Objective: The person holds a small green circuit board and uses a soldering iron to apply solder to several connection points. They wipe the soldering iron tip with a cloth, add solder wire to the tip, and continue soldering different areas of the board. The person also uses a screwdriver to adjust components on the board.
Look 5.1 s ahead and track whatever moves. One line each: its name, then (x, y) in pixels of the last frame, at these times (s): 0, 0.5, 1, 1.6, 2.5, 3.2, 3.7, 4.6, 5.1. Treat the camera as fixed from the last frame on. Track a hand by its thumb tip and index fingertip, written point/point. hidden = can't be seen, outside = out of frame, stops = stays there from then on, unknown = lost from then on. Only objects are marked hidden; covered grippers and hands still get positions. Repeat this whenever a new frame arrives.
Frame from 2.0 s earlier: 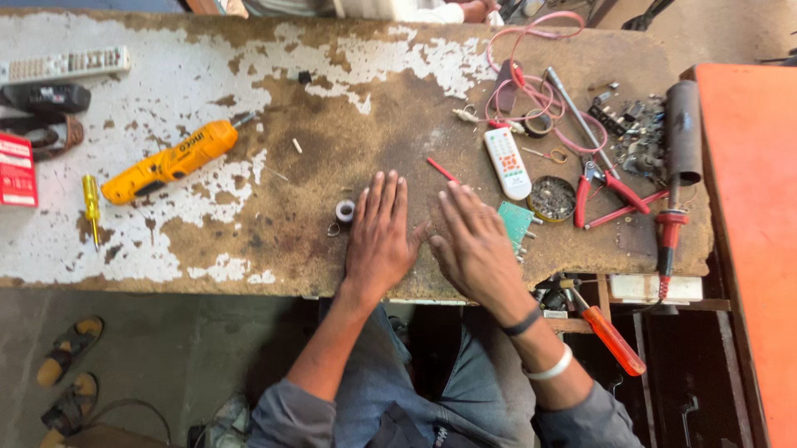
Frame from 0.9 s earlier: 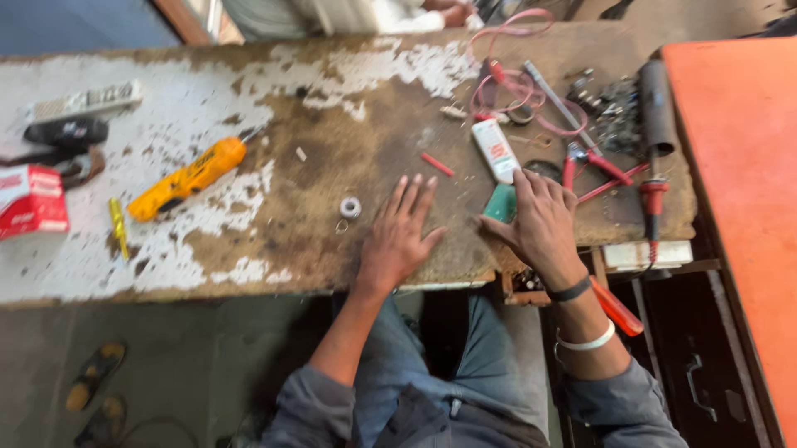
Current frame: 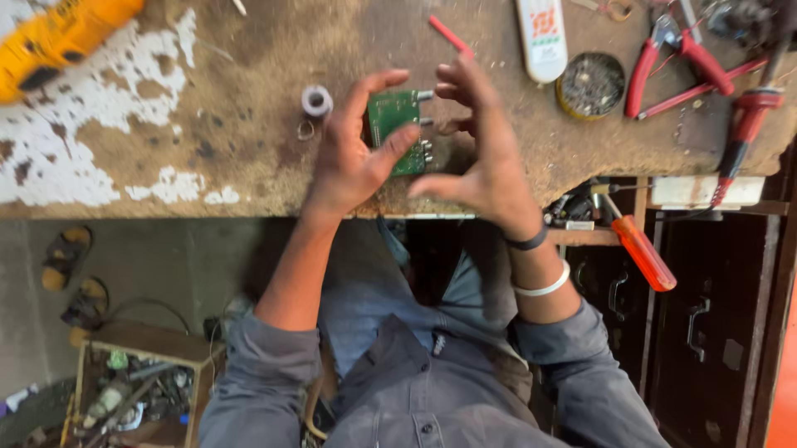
small green circuit board: (396, 129) (463, 122) (452, 114) (454, 118) (459, 132) (443, 108) (442, 112) (467, 135) (470, 133)
large orange-handled screwdriver: (634, 241) (634, 241) (634, 241) (634, 241) (634, 241) (634, 241) (634, 241) (634, 241) (651, 286)
left hand: (424, 129)/(407, 72) (438, 123)/(423, 115) (405, 106)/(411, 112) (413, 113)/(408, 120) (425, 135)/(422, 122) (401, 133)/(388, 73) (421, 117)/(402, 61) (445, 131)/(452, 88) (440, 132)/(447, 90)
right hand: (410, 189)/(452, 78) (490, 104)/(506, 52) (484, 112)/(499, 56) (484, 113)/(496, 62) (502, 120)/(510, 85) (484, 122)/(493, 83) (504, 143)/(513, 129) (528, 228)/(561, 234) (527, 275)/(549, 273)

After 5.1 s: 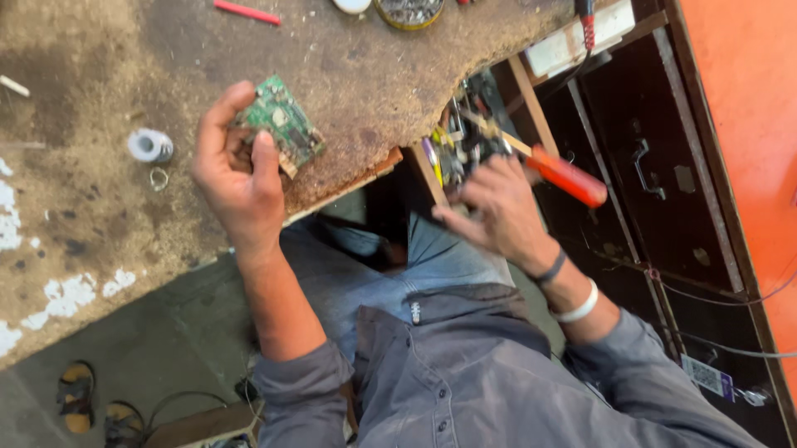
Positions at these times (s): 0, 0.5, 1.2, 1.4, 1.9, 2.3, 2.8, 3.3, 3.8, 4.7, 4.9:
small green circuit board: (281, 122) (271, 121) (265, 140) (264, 139) (261, 137) (255, 135) (265, 145) (281, 113) (286, 131) (279, 132) (279, 133)
small black and cream screwdriver: (487, 129) (504, 117) (535, 95) (467, 101) (365, 75) (362, 55) (330, 44) stops
wooden drawer of small parts: (479, 139) (472, 160) stops
large orange-handled screwdriver: (550, 167) (507, 161) (545, 201) stops
left hand: (264, 133)/(242, 93) (253, 130)/(234, 95) (253, 146)/(239, 104) (252, 147)/(238, 104) (247, 146)/(229, 100) (242, 138)/(219, 114) (267, 146)/(238, 161) (249, 144)/(219, 105) (258, 149)/(260, 132) (264, 158)/(257, 138) (245, 154)/(254, 133)
right hand: (434, 216)/(454, 203) (502, 183)/(497, 144) (515, 130)/(516, 114) (430, 105)/(443, 100) (311, 87)/(300, 77) (339, 85)/(369, 92) (283, 162)/(272, 93) (293, 154)/(302, 82) (285, 174)/(294, 109) (285, 173)/(302, 116) (284, 171)/(300, 115)

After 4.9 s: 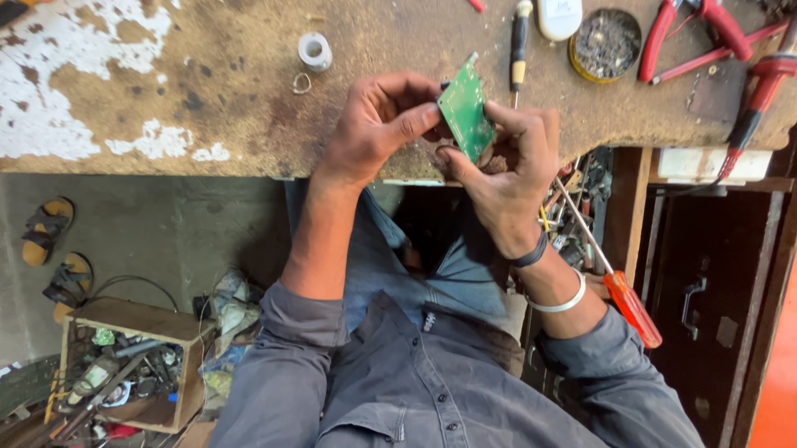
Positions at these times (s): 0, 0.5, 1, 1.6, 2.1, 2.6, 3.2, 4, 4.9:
small green circuit board: (467, 112) (467, 112) (458, 118) (460, 112) (460, 102) (467, 98) (467, 103) (469, 104) (458, 93)
red and black soldering iron: (768, 82) (768, 82) (768, 82) (768, 82) outside outside outside outside (790, 154)
left hand: (434, 115)/(447, 101) (436, 113)/(447, 104) (434, 114)/(439, 109) (435, 101)/(444, 102) (430, 95)/(436, 89) (438, 89)/(443, 83) (441, 91)/(442, 86) (443, 91)/(445, 86) (430, 84)/(437, 83)
right hand: (441, 145)/(492, 107) (444, 150)/(497, 112) (451, 173)/(482, 115) (756, 191)/(745, 158) (767, 163)/(781, 139) outside outside outside (789, 186)/outside

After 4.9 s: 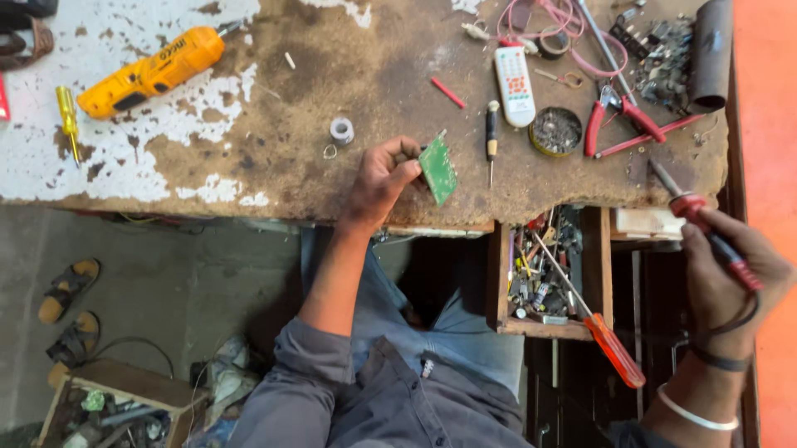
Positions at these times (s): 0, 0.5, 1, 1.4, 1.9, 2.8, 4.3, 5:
small green circuit board: (437, 171) (443, 165) (440, 175) (432, 166) (435, 166) (436, 158) (421, 160) (424, 149)
red and black soldering iron: (695, 212) (704, 218) (705, 219) (717, 192) (649, 166) (613, 141) (491, 178) (495, 171)
left hand: (416, 164)/(421, 164) (420, 164)/(427, 161) (419, 171)/(425, 170) (412, 161)/(420, 160) (415, 161)/(421, 160) (414, 157)/(418, 157) (398, 158)/(408, 159) (403, 154)/(415, 150)
right hand: (692, 230)/(705, 219) (702, 249)/(711, 234) (699, 245)/(703, 224) (735, 219)/(741, 197) (688, 187)/(659, 167) (625, 159)/(629, 144) (521, 200)/(523, 182) (521, 191)/(521, 172)

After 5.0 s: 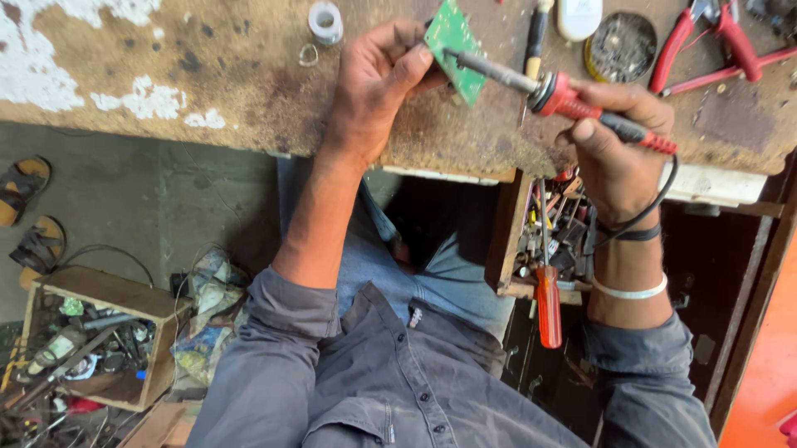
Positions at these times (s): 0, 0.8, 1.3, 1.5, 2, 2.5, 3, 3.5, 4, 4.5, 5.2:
small green circuit board: (456, 50) (463, 46) (463, 54) (456, 58) (457, 59) (461, 52) (457, 51) (453, 59) (454, 67) (458, 59) (454, 65)
red and black soldering iron: (558, 97) (570, 89) (573, 100) (562, 110) (565, 106) (575, 96) (567, 90) (563, 92) (558, 102) (561, 92) (562, 95)
left hand: (425, 54)/(441, 50) (436, 50)/(452, 40) (433, 63)/(449, 50) (421, 64)/(448, 53) (427, 62)/(453, 58) (433, 61)/(454, 58) (421, 51)/(446, 55) (422, 60)/(445, 63) (426, 62)/(438, 70) stops
right hand: (579, 127)/(585, 98) (587, 124)/(590, 88) (584, 129)/(590, 98) (581, 141)/(585, 108) (592, 137)/(595, 106) (599, 124)/(601, 94) (592, 122)/(597, 92) (589, 122)/(593, 91) (580, 135)/(589, 108) (589, 119)/(594, 88) (586, 126)/(594, 102)

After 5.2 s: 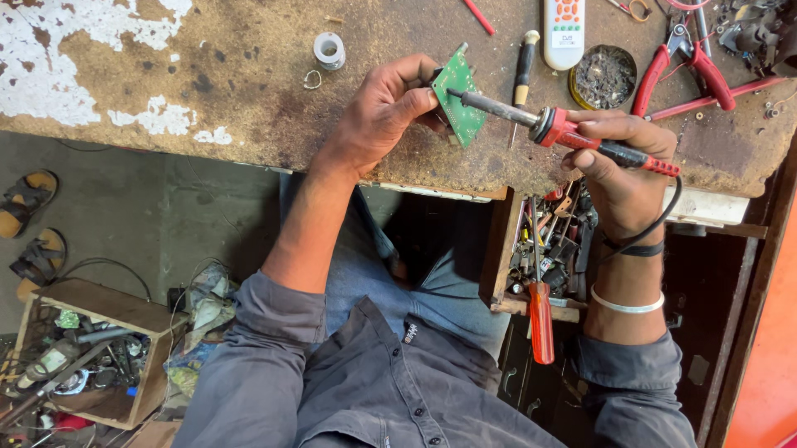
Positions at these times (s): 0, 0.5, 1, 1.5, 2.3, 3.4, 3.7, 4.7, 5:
small green circuit board: (458, 97) (464, 117) (461, 110) (467, 111) (468, 118) (467, 109) stops
left hand: (434, 96)/(447, 102) (439, 100)/(451, 111) (435, 99)/(451, 100) (437, 99)/(453, 96) (443, 108)/(448, 106) (445, 99)/(444, 103) (446, 98)/(460, 87) (447, 93)/(448, 100) (447, 93)/(446, 100)
right hand: (579, 158)/(586, 137) (588, 150)/(591, 131) (585, 162)/(591, 137) (581, 171)/(588, 145) (579, 176)/(587, 150) (582, 165)/(591, 140) (576, 172)/(587, 149) (571, 169)/(583, 146) (581, 168)/(589, 143)

